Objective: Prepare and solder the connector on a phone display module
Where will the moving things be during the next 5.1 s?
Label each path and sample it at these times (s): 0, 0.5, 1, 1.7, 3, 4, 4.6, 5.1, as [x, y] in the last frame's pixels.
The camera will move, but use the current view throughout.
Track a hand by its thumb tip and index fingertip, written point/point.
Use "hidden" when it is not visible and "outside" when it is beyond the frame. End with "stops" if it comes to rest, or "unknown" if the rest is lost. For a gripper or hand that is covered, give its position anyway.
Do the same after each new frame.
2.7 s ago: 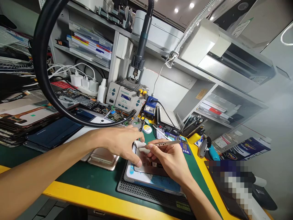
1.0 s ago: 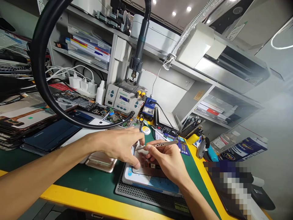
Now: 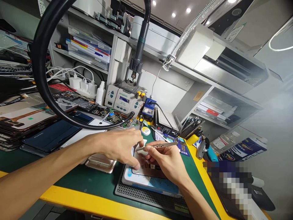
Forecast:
metal tweezers: [157, 147] [157, 147] [157, 146] [157, 146] [158, 147] [165, 143] [174, 138] [172, 139]
small white cleaning cloth: [141, 144] [141, 144] [141, 144] [142, 144] [143, 143] [144, 139] [147, 130] [147, 130]
left hand: [139, 169]/[142, 149] [139, 169]/[142, 149] [139, 169]/[142, 150] [139, 168]/[142, 150] [138, 168]/[142, 150] [136, 153]/[143, 144] [146, 132]/[145, 133] [146, 130]/[146, 133]
right hand: [147, 145]/[145, 149] [147, 145]/[145, 150] [147, 145]/[145, 150] [146, 145]/[145, 149] [147, 145]/[145, 150] [155, 138]/[153, 143] [167, 132]/[161, 139] [168, 131]/[163, 140]

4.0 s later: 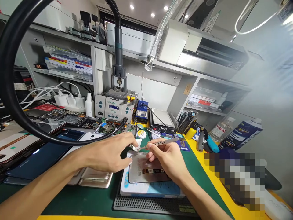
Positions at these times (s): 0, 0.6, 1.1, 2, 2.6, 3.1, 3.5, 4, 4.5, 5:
metal tweezers: [158, 144] [167, 138] [164, 139] [172, 139] [173, 137] [166, 136] [170, 139] [170, 137] [168, 138] [172, 133]
small white cleaning cloth: [137, 144] [138, 134] [139, 134] [141, 138] [150, 154] [146, 144] [149, 142] [151, 148] [152, 151] [142, 139]
left hand: [130, 160]/[138, 150] [138, 137]/[138, 138] [138, 135]/[139, 138] [143, 130]/[145, 130] [156, 149]/[156, 160] [150, 136]/[154, 139] [151, 140]/[155, 140] [147, 142]/[153, 143] [146, 143]/[154, 150] [144, 133]/[140, 128]
right hand: [147, 142]/[147, 147] [157, 133]/[154, 141] [159, 132]/[157, 141] [159, 136]/[156, 137] [158, 141]/[166, 147] [158, 135]/[157, 147] [156, 142]/[158, 143] [159, 144]/[156, 145] [160, 139]/[162, 148] [164, 134]/[164, 140]

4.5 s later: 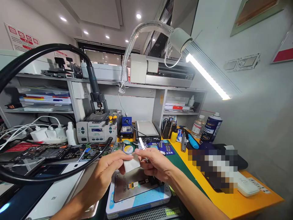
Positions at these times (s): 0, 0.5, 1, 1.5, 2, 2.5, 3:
metal tweezers: [143, 148] [149, 142] [155, 140] [156, 140] [153, 151] [157, 145] [157, 147]
small white cleaning cloth: [132, 163] [124, 155] [124, 161] [124, 161] hidden hidden hidden
phone display module: [136, 184] [136, 184] [136, 184] [137, 182] [141, 174] [135, 152] [129, 173]
left hand: [124, 157]/[134, 162] [123, 149]/[121, 144] [122, 152]/[121, 149] [118, 195]/[123, 169] [125, 183]/[125, 163] [129, 137]/[129, 137] [132, 147]/[133, 149]
right hand: [135, 151]/[140, 158] [141, 144]/[144, 150] [149, 142]/[149, 146] [149, 144]/[153, 149] [151, 166]/[149, 160] [147, 154]/[150, 151] [155, 133]/[153, 147]

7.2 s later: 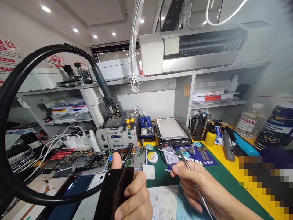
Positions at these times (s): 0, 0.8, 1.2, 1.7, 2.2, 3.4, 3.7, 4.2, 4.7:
metal tweezers: [195, 183] [196, 183] [195, 182] [195, 181] [195, 182] [191, 179] [190, 166] stops
phone display module: [114, 197] [153, 201] [154, 200] [155, 201] stops
left hand: [116, 162]/[127, 196] [152, 161]/[157, 183] [153, 161]/[169, 175] [152, 162]/[176, 189] [152, 162]/[172, 175] [153, 164]/[169, 174] [154, 165]/[171, 177] [155, 166]/[173, 186] [154, 166]/[173, 185]
right hand: [172, 166]/[174, 176] [173, 163]/[176, 172] [173, 163]/[176, 172] [173, 164]/[176, 173] [173, 164]/[177, 174] [188, 146]/[179, 172] [190, 150]/[183, 167] [189, 153]/[183, 169] [188, 153]/[182, 170]

